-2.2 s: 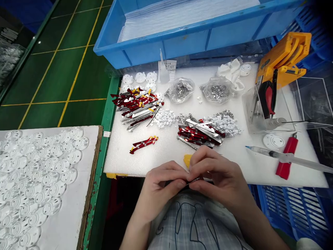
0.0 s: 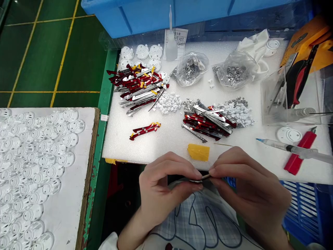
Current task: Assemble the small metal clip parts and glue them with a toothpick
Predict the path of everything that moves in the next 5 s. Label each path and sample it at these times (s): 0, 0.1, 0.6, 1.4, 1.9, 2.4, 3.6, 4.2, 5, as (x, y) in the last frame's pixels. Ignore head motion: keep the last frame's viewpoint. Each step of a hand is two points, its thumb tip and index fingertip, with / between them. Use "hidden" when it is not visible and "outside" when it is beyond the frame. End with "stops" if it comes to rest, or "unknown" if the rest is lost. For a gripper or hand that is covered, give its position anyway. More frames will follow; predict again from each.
red and silver metal clip assembly: (202, 178) (202, 179) (199, 173) (191, 161) stops
wooden toothpick: (224, 144) (224, 144) (224, 144) (223, 143) (225, 143) (216, 151) (213, 149) (206, 152) (206, 153)
left hand: (211, 186)/(205, 182) (210, 186)/(206, 182) (204, 172)/(204, 174) (193, 159)/(192, 165) (194, 161)/(188, 168) (191, 165)/(190, 169) (195, 163)/(193, 166) stops
right hand: (210, 173)/(208, 176) (210, 174)/(208, 178) (206, 169)/(206, 174) (221, 144)/(219, 145) (222, 143)/(223, 147) (212, 149)/(210, 155) (218, 144)/(217, 151) (209, 149)/(208, 155) (210, 149)/(208, 155)

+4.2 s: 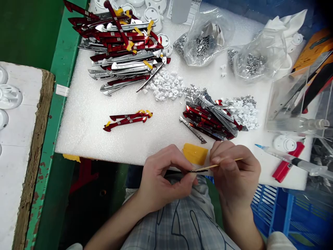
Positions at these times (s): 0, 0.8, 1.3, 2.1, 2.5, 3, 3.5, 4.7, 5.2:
wooden toothpick: (219, 165) (217, 164) (217, 164) (218, 164) (218, 165) (219, 164) (219, 163) (231, 148) (231, 148)
left hand: (193, 171)/(193, 176) (195, 172)/(194, 177) (194, 171)/(194, 177) (194, 170)/(194, 176) (194, 171)/(194, 177) (195, 170)/(195, 178) (196, 169)/(194, 176) (186, 166)/(184, 174) (189, 166)/(187, 174)

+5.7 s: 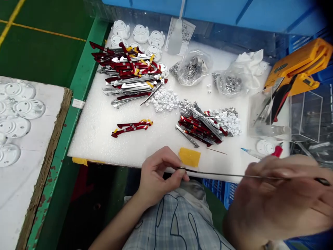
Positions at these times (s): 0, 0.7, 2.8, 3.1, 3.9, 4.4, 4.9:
red and silver metal clip assembly: (182, 169) (183, 170) (191, 173) (190, 177) (197, 183) (193, 178) (198, 182)
long needle applicator with black end: (280, 143) (226, 166) (302, 132) stops
left hand: (189, 167)/(181, 173) (188, 169)/(181, 174) (194, 174)/(193, 174) (196, 178)/(197, 178) (196, 188)/(203, 188) (183, 183)/(192, 181) (172, 176)/(179, 182)

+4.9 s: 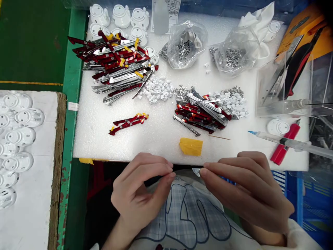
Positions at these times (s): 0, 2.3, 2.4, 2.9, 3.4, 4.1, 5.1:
red and silver metal clip assembly: (198, 172) (232, 174) (229, 169) (203, 178) (193, 170) (199, 182) (191, 178)
left hand: (171, 168)/(176, 174) (202, 180)/(206, 184) (204, 179)/(209, 175) (208, 175)/(214, 180) (185, 167)/(189, 175) (193, 179)/(193, 189) (193, 181)/(198, 188)
right hand: (207, 172)/(199, 178) (238, 179)/(229, 181) (222, 177)/(214, 182) (196, 189)/(191, 203) (197, 176)/(198, 167) (195, 182)/(193, 188) (194, 179)/(190, 185)

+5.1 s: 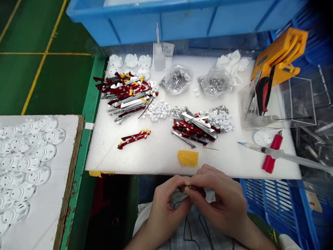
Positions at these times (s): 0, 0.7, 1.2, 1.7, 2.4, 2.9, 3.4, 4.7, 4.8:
red and silver metal clip assembly: (190, 187) (139, 134) outside outside outside hidden hidden hidden hidden
silver metal clip part: (146, 108) (146, 108) (146, 108) (146, 108) (137, 108) (188, 176) (183, 169) (167, 148) (167, 147)
red metal clip part: hidden hidden hidden hidden hidden hidden (206, 102) (200, 133) (201, 127)
left hand: (192, 189)/(197, 196) (129, 137)/(133, 129) outside outside (131, 113)/(135, 117) (176, 176)/(183, 178) (178, 173)/(183, 177) (164, 154)/(169, 157) (165, 154)/(169, 157)

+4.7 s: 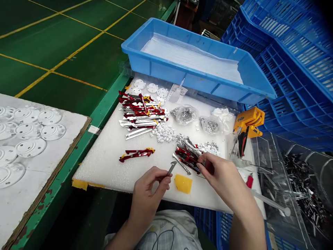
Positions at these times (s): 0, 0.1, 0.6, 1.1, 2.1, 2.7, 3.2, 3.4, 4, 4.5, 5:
silver metal clip part: (170, 170) (171, 169) (184, 189) (189, 206) (193, 218) (194, 220) (196, 224) (198, 223) (198, 221) (195, 213) (192, 215)
red metal clip part: (202, 162) (203, 157) (205, 186) (213, 204) (201, 215) (202, 215) (204, 217) (206, 216) (204, 215) (201, 209) (200, 210)
left hand: (167, 175)/(171, 179) (168, 175)/(172, 179) (182, 192)/(187, 198) (189, 201)/(195, 204) (202, 211)/(204, 211) (207, 221)/(207, 214) (213, 222)/(204, 222) (211, 221)/(206, 221) (199, 215)/(209, 223) (198, 209)/(200, 216) (202, 214)/(203, 216)
right hand: (200, 162)/(200, 165) (200, 159)/(199, 159) (197, 190)/(196, 183) (200, 202)/(204, 201) (191, 215)/(191, 219) (197, 219)/(190, 221) (192, 222)/(190, 218) (191, 219)/(190, 218) (188, 215)/(187, 214) (196, 212)/(200, 212) (199, 212)/(202, 219)

